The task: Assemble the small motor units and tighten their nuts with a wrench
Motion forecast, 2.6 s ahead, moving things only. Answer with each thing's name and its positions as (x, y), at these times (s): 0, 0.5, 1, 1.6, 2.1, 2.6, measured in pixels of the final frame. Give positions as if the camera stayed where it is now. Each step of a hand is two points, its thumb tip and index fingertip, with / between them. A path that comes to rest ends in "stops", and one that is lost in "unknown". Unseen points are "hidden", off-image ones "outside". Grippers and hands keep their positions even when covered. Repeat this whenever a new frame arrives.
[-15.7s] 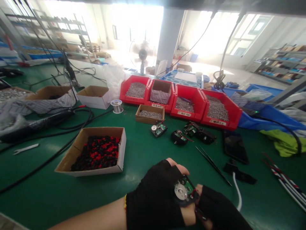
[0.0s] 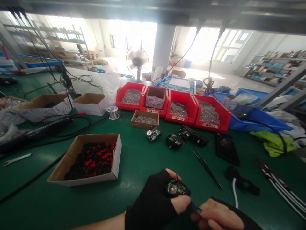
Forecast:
black motor unit with circuit board: (177, 189) (175, 183) (173, 181) (176, 185) (178, 187) (176, 181)
silver open-end wrench: hidden (230, 188) (227, 206) (226, 212) (220, 191) (231, 181)
white cable with black end bracket: (237, 203) (212, 220) (215, 216) (246, 205) (219, 228) (219, 221)
left hand: (187, 200)/(180, 184) (186, 196)/(179, 179) (181, 185)/(175, 175) (186, 189)/(178, 181) (190, 192)/(180, 182) (184, 183)/(178, 175)

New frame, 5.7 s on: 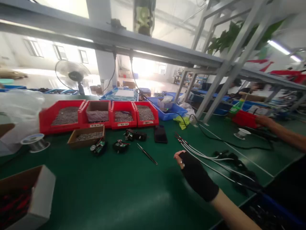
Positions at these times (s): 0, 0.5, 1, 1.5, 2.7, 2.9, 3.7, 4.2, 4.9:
silver open-end wrench: (182, 164) (195, 160) (173, 182) (173, 145) hidden hidden (138, 162) (135, 181) (133, 186)
black motor unit with circuit board: (121, 146) (121, 146) (121, 146) (121, 146) (121, 146) (121, 148) (107, 171) (106, 169) (104, 170)
white cable with red wire tip: (206, 164) (193, 157) (165, 177) (154, 185) (129, 169) (132, 167) (130, 159) (127, 172) (125, 176)
bunch of white cables with red wire tips: (209, 159) (209, 159) (209, 159) (197, 157) (181, 158) stops
right hand: (176, 157)/(174, 159) (195, 159)/(192, 159) (178, 183)/(172, 181) (174, 150)/(172, 147) (134, 170)/(131, 171) (135, 169)/(133, 169) (130, 161)/(129, 166) (131, 174)/(129, 178) (133, 177)/(127, 182)

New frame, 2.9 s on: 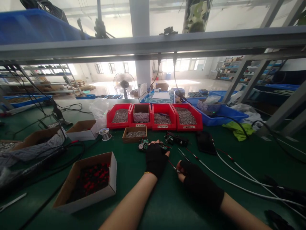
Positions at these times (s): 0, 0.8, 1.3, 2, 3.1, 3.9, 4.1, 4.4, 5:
silver open-end wrench: hidden (187, 168) (184, 188) (182, 192) (181, 186) (176, 175) (180, 183) (183, 182) (185, 189)
black motor unit with circuit board: (164, 148) (155, 168) (154, 166) (153, 166) (160, 173) (163, 174) (162, 174) (164, 178) (164, 177)
white cable with red wire tip: (178, 171) (180, 163) (175, 176) (174, 179) (175, 176) (172, 173) (173, 178) stops
left hand: (167, 151)/(161, 142) (149, 157)/(165, 167) (144, 158)/(166, 171) (144, 156)/(161, 164) (159, 161)/(166, 165) (159, 165)/(167, 171) (166, 174)/(167, 172) (175, 186)/(170, 168) (172, 180)/(172, 171)
right hand: (180, 174)/(177, 173) (178, 165)/(176, 169) (178, 179)/(176, 182) (181, 182)/(175, 186) (182, 177)/(177, 182) (177, 175)/(174, 177) (179, 175)/(175, 182) (179, 178)/(174, 182) (181, 181)/(175, 186)

